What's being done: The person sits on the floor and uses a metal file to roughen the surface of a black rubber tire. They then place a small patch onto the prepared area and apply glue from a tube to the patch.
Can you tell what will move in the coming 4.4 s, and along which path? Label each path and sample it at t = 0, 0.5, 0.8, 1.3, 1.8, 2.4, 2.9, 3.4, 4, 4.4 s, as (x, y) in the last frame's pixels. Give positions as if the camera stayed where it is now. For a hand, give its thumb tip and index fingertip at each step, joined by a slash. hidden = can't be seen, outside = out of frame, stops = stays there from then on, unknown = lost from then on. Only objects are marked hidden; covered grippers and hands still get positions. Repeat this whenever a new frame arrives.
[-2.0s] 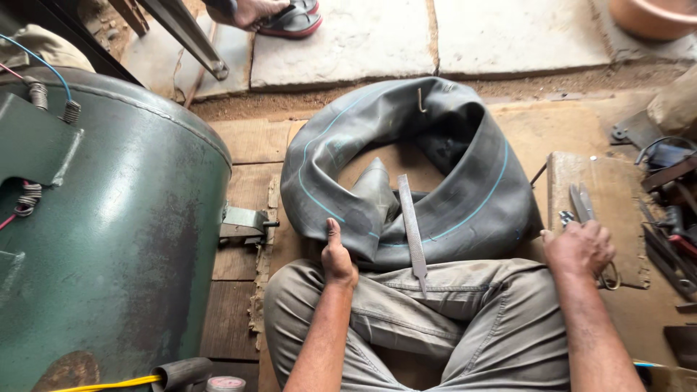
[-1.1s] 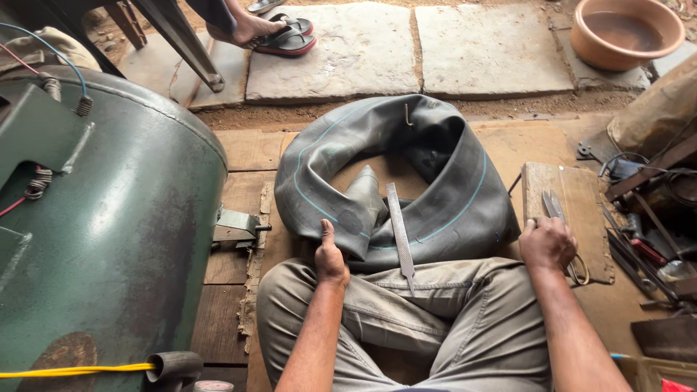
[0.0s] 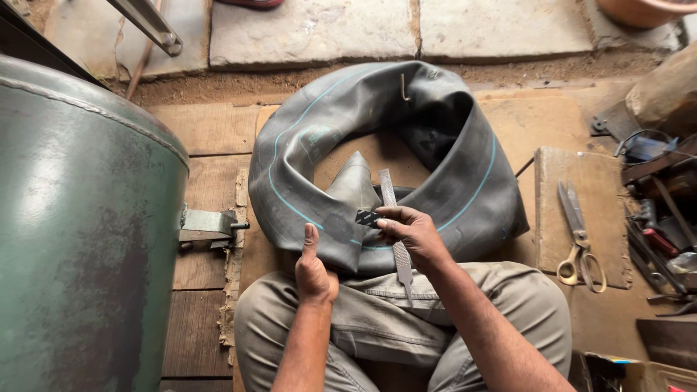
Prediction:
black rubber inner tube: (386, 169) (381, 176) (383, 182) (382, 183) (382, 185) (383, 187) (380, 167) (379, 169) (381, 173) (386, 170)
small black repair patch: (369, 219) (366, 229) (353, 246) (347, 249) (343, 248) (341, 252) (339, 234) (342, 223) (334, 223) (395, 220)
left hand: (308, 226)/(324, 218) (306, 240)/(318, 234) (304, 245)/(316, 235) (321, 249)/(330, 245) (336, 248)/(335, 244) (333, 248)/(332, 247) (335, 235)/(339, 235) (333, 224)/(342, 221) (317, 226)/(333, 215) (335, 229)/(339, 223)
right hand: (383, 221)/(378, 212) (379, 231)/(375, 225) (369, 244)/(371, 230) (363, 248)/(367, 233) (359, 250)/(365, 234) (373, 238)/(375, 234) (348, 240)/(348, 233) (347, 233)/(334, 210) (343, 228)/(329, 218) (411, 207)/(414, 202)

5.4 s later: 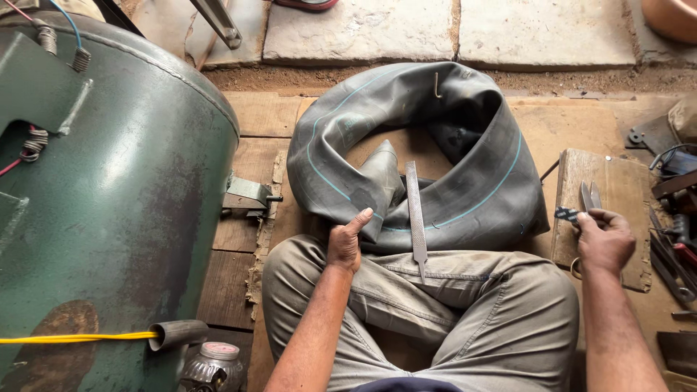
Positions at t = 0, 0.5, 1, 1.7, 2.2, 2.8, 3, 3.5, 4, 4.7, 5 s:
black rubber inner tube: (414, 158) (410, 158) (410, 159) (408, 162) (413, 164) (416, 170) (417, 171) (416, 155) (413, 154) (406, 156) (400, 156)
flat metal file: (416, 218) (416, 218) (416, 218) (419, 215) (420, 215) (420, 215) (420, 215) (419, 219) (422, 220) (395, 206) (410, 230)
small black repair patch: (567, 215) (582, 205) (579, 217) stops
left hand: (368, 213)/(369, 211) (372, 216)/(371, 211) (378, 231)/(377, 227) (358, 209)/(364, 210) (367, 231)/(368, 222) (366, 233)/(365, 222) (363, 238)/(364, 225) (367, 227)/(368, 215) (379, 227)/(382, 223) (377, 235)/(378, 229) (370, 229)/(370, 218)
right hand: (580, 204)/(591, 201) (597, 195)/(606, 196) (442, 231)/(451, 215) (420, 232)/(428, 223) (372, 195)/(367, 180) (367, 194)/(371, 185) (368, 197)/(372, 188) (410, 205)/(411, 192) (419, 243)/(436, 232) (422, 249)/(420, 271) (441, 271)/(441, 293)

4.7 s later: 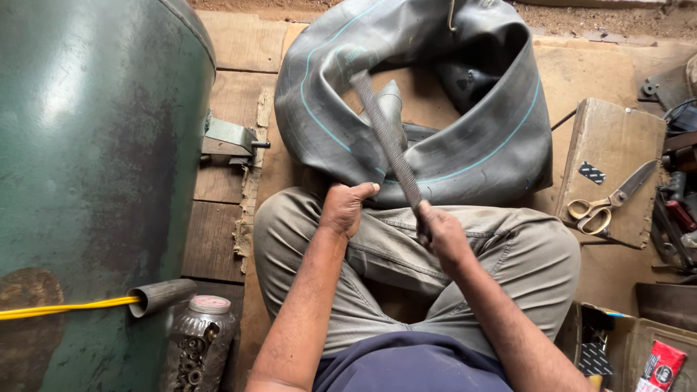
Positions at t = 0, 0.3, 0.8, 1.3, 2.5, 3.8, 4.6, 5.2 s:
flat metal file: (394, 155) (408, 181) (412, 173) (409, 198) (387, 119) (407, 148) (397, 182) (393, 186)
left hand: (377, 186)/(377, 180) (370, 180)/(370, 168) (362, 168)/(363, 161) (356, 171)/(355, 165) (358, 172)/(355, 162) (358, 174)/(356, 169) (360, 173)/(358, 167) (367, 182)/(368, 180)
right hand: (424, 202)/(420, 225) (441, 225)/(439, 247) (444, 221)/(441, 243) (451, 237)/(450, 258) (425, 162)/(432, 189) (442, 188)/(448, 208) (429, 214)/(431, 227) (425, 219)/(427, 234)

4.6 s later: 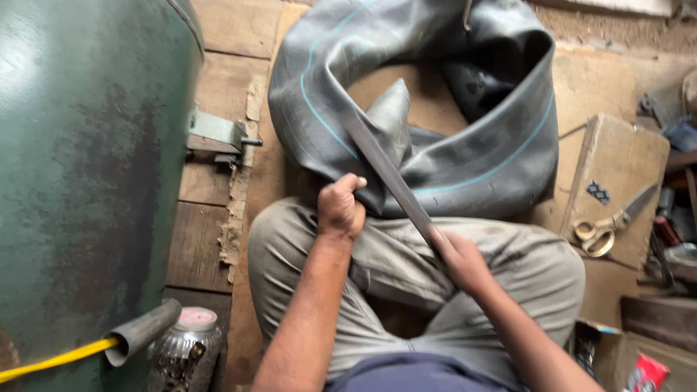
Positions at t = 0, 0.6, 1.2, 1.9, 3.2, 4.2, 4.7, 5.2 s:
flat metal file: (396, 187) (392, 191) (383, 195) (370, 156) (361, 148) (400, 206) (396, 158) (376, 117)
left hand: (360, 179)/(359, 172) (367, 189)/(369, 187) (359, 204)/(361, 193) (372, 196)/(375, 190) (374, 196)/(377, 193) (378, 203)/(380, 201) (376, 200)/(377, 200) (374, 196)/(377, 194)
right hand: (432, 228)/(432, 238) (428, 232)/(427, 245) (425, 248)/(421, 260) (411, 214)/(411, 235) (404, 211)/(407, 234) (443, 248)/(440, 257) (439, 211)/(441, 232) (421, 178)/(425, 199)

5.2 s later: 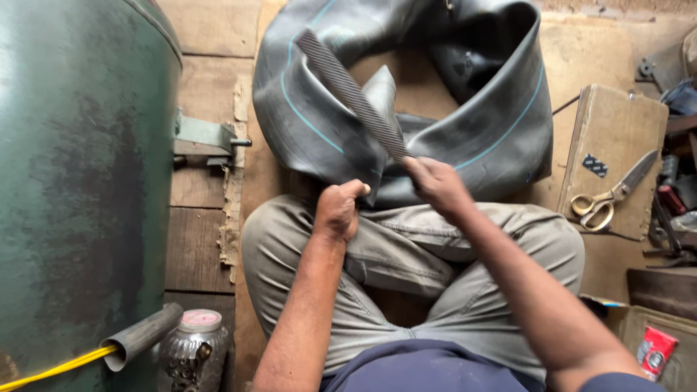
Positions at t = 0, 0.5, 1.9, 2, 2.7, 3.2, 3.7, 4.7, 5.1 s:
flat metal file: (360, 106) (332, 83) (380, 113) (401, 173) (402, 187) (402, 137) (347, 66) (399, 119) (403, 113)
left hand: (365, 186)/(367, 183) (367, 184)/(369, 185) (352, 173)/(349, 172) (354, 175)/(351, 178) (353, 177)/(353, 172) (353, 177)/(352, 170) (349, 182)/(349, 179) (313, 169)/(331, 161) (318, 159)/(325, 150)
right hand: (410, 164)/(416, 185) (383, 144)/(389, 169) (426, 163)/(430, 186) (449, 212)/(460, 240) (447, 227)/(440, 236) (441, 190)/(447, 218) (394, 127)/(399, 152) (436, 153)/(450, 173) (429, 150)/(443, 170)

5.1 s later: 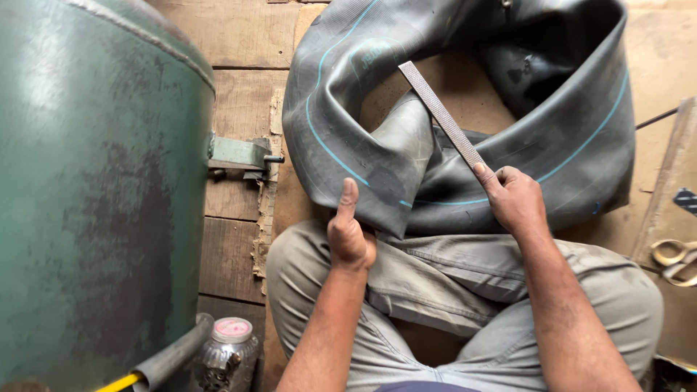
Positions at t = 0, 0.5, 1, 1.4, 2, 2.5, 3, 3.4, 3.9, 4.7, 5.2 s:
black rubber inner tube: (455, 107) (447, 101) (445, 105) (446, 104) (442, 103) (442, 106) (441, 105) (436, 103) (438, 104) (438, 103) (442, 100)
flat metal file: (448, 125) (494, 224) outside (459, 149) (486, 102) (421, 174) (422, 205) (403, 141) (352, 112) (425, 173) (381, 132)
left hand: (347, 184)/(357, 170) (351, 172)/(372, 163) (348, 170)/(372, 156) (349, 168)/(369, 161) (341, 168)/(372, 157) (380, 186)/(383, 179) (381, 190)/(382, 184) (380, 190)/(379, 183) (382, 189)/(383, 179) (384, 190)/(383, 182) (382, 190)/(385, 185)
right hand: (476, 168)/(492, 189) (526, 209)/(485, 220) outside/(616, 219) (477, 222)/(470, 240) (488, 176)/(496, 193) (465, 239)/(463, 209) (469, 262)/(465, 230) (449, 204)/(448, 173) (405, 181)/(405, 147) (475, 229)/(472, 198) (434, 194)/(433, 164)

